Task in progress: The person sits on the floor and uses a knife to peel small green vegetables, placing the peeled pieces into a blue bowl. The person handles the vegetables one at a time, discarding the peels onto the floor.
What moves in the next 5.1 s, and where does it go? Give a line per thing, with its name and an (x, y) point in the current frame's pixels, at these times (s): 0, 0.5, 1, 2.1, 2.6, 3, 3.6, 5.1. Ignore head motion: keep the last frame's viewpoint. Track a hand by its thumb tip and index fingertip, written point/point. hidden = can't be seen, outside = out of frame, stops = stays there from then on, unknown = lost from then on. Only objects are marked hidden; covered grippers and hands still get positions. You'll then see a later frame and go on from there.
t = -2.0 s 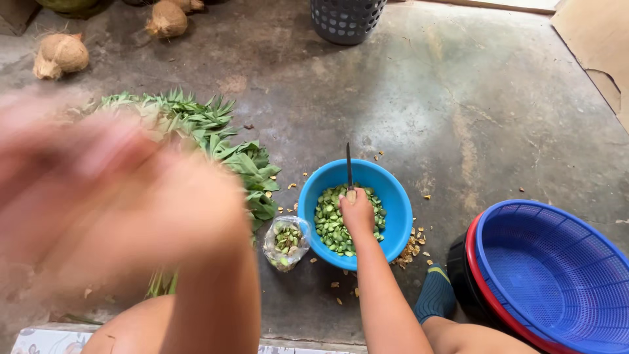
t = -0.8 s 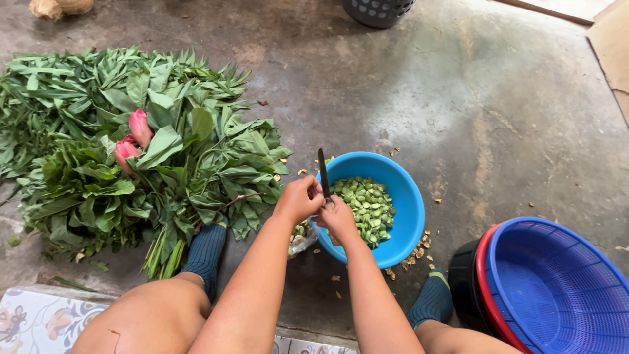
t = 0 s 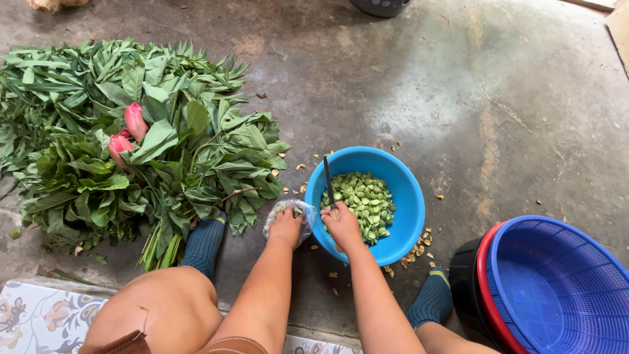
knife with dark blade and wooden handle: (330, 193) (335, 191) (346, 184) (395, 160) (403, 153) (393, 153) (359, 156) (385, 167)
handful of small green beans: hidden hidden hidden (354, 180) (359, 174) (352, 174) (339, 168) (361, 178)
left hand: (294, 229)/(303, 216) (296, 222)/(295, 215) (303, 226)/(300, 213) (359, 158)/(359, 174) (364, 157)/(373, 161) (361, 159)/(369, 151) (347, 148)/(348, 143) (372, 162)/(374, 159)
right hand: (324, 217)/(328, 212) (327, 213)/(332, 212) (334, 202)/(340, 200) (377, 167)/(378, 167) (384, 157)/(384, 159) (379, 153)/(379, 157) (357, 164)/(363, 153) (379, 177)/(389, 167)

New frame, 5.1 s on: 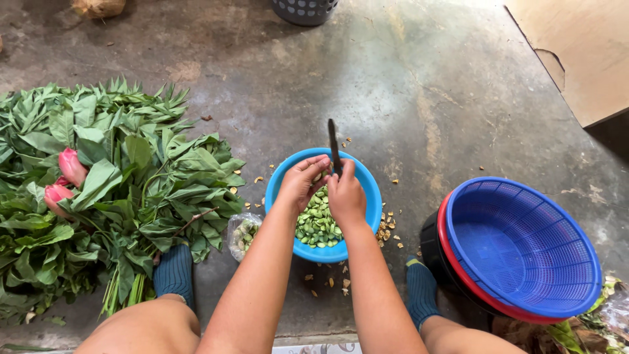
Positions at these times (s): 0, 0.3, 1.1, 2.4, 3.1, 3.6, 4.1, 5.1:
knife with dark blade and wooden handle: (336, 163) (345, 161) (340, 158) (340, 160) (338, 163) (341, 166) (359, 176) (361, 191)
handful of small green beans: (317, 178) (323, 173) (319, 170) (319, 173) (320, 178) (315, 173) (311, 194) (307, 229)
left hand: (324, 160)/(326, 157) (328, 159)/(332, 153) (324, 159)/(328, 151) (328, 162)/(332, 154) (329, 167)/(333, 160) (319, 159)/(320, 153) (319, 182)/(323, 185) (311, 233)/(312, 233)
right hand: (333, 173)/(340, 162) (341, 169)/(348, 159) (337, 166)/(339, 157) (337, 168)/(339, 160) (338, 170)/(342, 161) (338, 171)/(339, 163) (356, 177)/(358, 170) (355, 195)/(361, 198)

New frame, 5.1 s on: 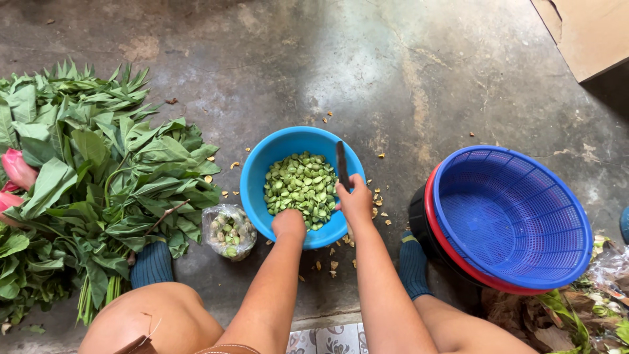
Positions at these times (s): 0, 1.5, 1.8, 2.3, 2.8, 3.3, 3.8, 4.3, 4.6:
knife with dark blade and wooden handle: (343, 179) (305, 157) (299, 158) (311, 156) (305, 158) (308, 158) (309, 158) (316, 160) (304, 161)
handful of small green beans: (290, 218) (287, 170) (281, 167) (286, 170) (286, 169) (289, 171) (290, 174) (289, 175) (284, 171)
left hand: (295, 222)/(296, 222) (296, 162)/(297, 153) (293, 160)/(290, 152) (294, 162)/(295, 153) stops
right hand: (337, 183)/(343, 187) (300, 165)/(302, 153) (297, 168)/(299, 156) (307, 164)/(313, 155) (305, 166)/(311, 157) (306, 166)/(308, 152) (304, 166)/(305, 160) (309, 165)/(310, 158) (303, 168)/(304, 157)

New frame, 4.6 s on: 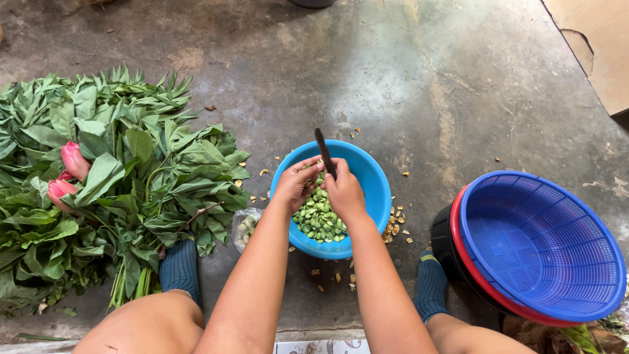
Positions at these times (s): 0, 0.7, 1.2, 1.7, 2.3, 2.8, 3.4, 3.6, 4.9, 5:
handful of small green beans: (309, 176) (308, 177) (308, 178) (308, 178) (310, 181) (310, 182) (307, 181) (307, 183) (300, 204) (300, 204)
left hand: (320, 165)/(322, 158) (318, 164)/(320, 159) (318, 165)/(319, 159) (316, 164)/(319, 159) (316, 164)/(320, 164) (319, 165)/(323, 162) (319, 168)/(321, 169) (318, 167)/(321, 170) (311, 190)/(319, 196) (311, 193)/(315, 192)
right hand: (328, 173)/(330, 163) (325, 176)/(330, 162) (327, 177)/(331, 162) (325, 176)/(329, 164) (330, 176)/(335, 162) (328, 178)/(332, 165) (326, 176)/(330, 167) (328, 176)/(333, 167) (317, 173)/(318, 168) (315, 174)/(316, 168)

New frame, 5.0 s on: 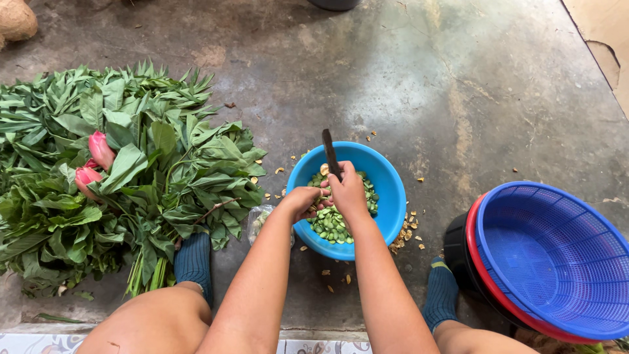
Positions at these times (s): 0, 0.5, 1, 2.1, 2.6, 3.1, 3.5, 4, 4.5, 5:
knife with dark blade and wooden handle: (334, 169) (286, 184) (331, 172) (336, 171) (337, 170) (337, 170) (334, 169) (338, 169) (345, 175) (350, 177)
handful of small green beans: (312, 204) (311, 202) (311, 200) (317, 184) stops
left hand: (323, 193)/(327, 193) (311, 195)/(316, 202) (323, 191)/(320, 187) (329, 173)/(330, 169) stops
right hand: (329, 174)/(330, 169) (283, 190)/(283, 175) (326, 177)/(325, 173) (335, 180)/(340, 172) (334, 178)/(340, 170) (335, 179)/(340, 170) (335, 180)/(340, 170) (335, 179)/(341, 171) (338, 173)/(342, 172) (338, 170)/(339, 172)

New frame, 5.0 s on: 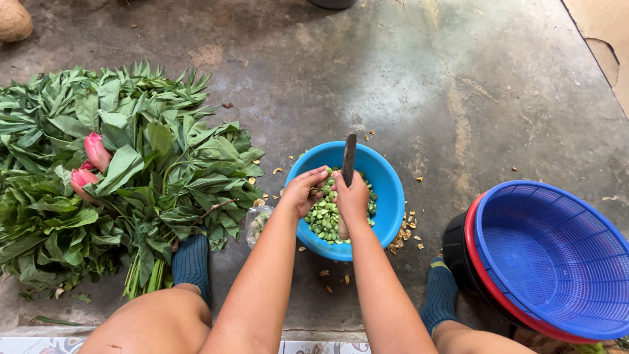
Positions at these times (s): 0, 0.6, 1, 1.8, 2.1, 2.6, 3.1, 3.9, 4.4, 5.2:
knife with dark blade and wooden handle: (347, 179) (295, 177) (324, 173) (355, 184) (355, 182) (357, 180) (287, 185) (351, 178) (351, 185) (350, 176)
handful of small green beans: (313, 189) (311, 196) (309, 202) (320, 194) stops
left hand: (324, 173)/(326, 169) (303, 179)/(314, 189) (318, 186)/(319, 190) (331, 180)/(335, 177) (334, 181)/(340, 177) (324, 181)/(329, 178) (314, 188)/(321, 191) (327, 175)/(334, 176) (331, 175)/(336, 174) (326, 179)/(333, 177)
right hand: (335, 172)/(336, 174) (290, 179)/(291, 168) (317, 181)/(317, 175) (341, 179)/(341, 180) (339, 179)/(342, 180) (344, 177)/(344, 177) (287, 192)/(278, 177) (334, 180)/(337, 180) (337, 180)/(339, 181) (339, 178)/(339, 178)

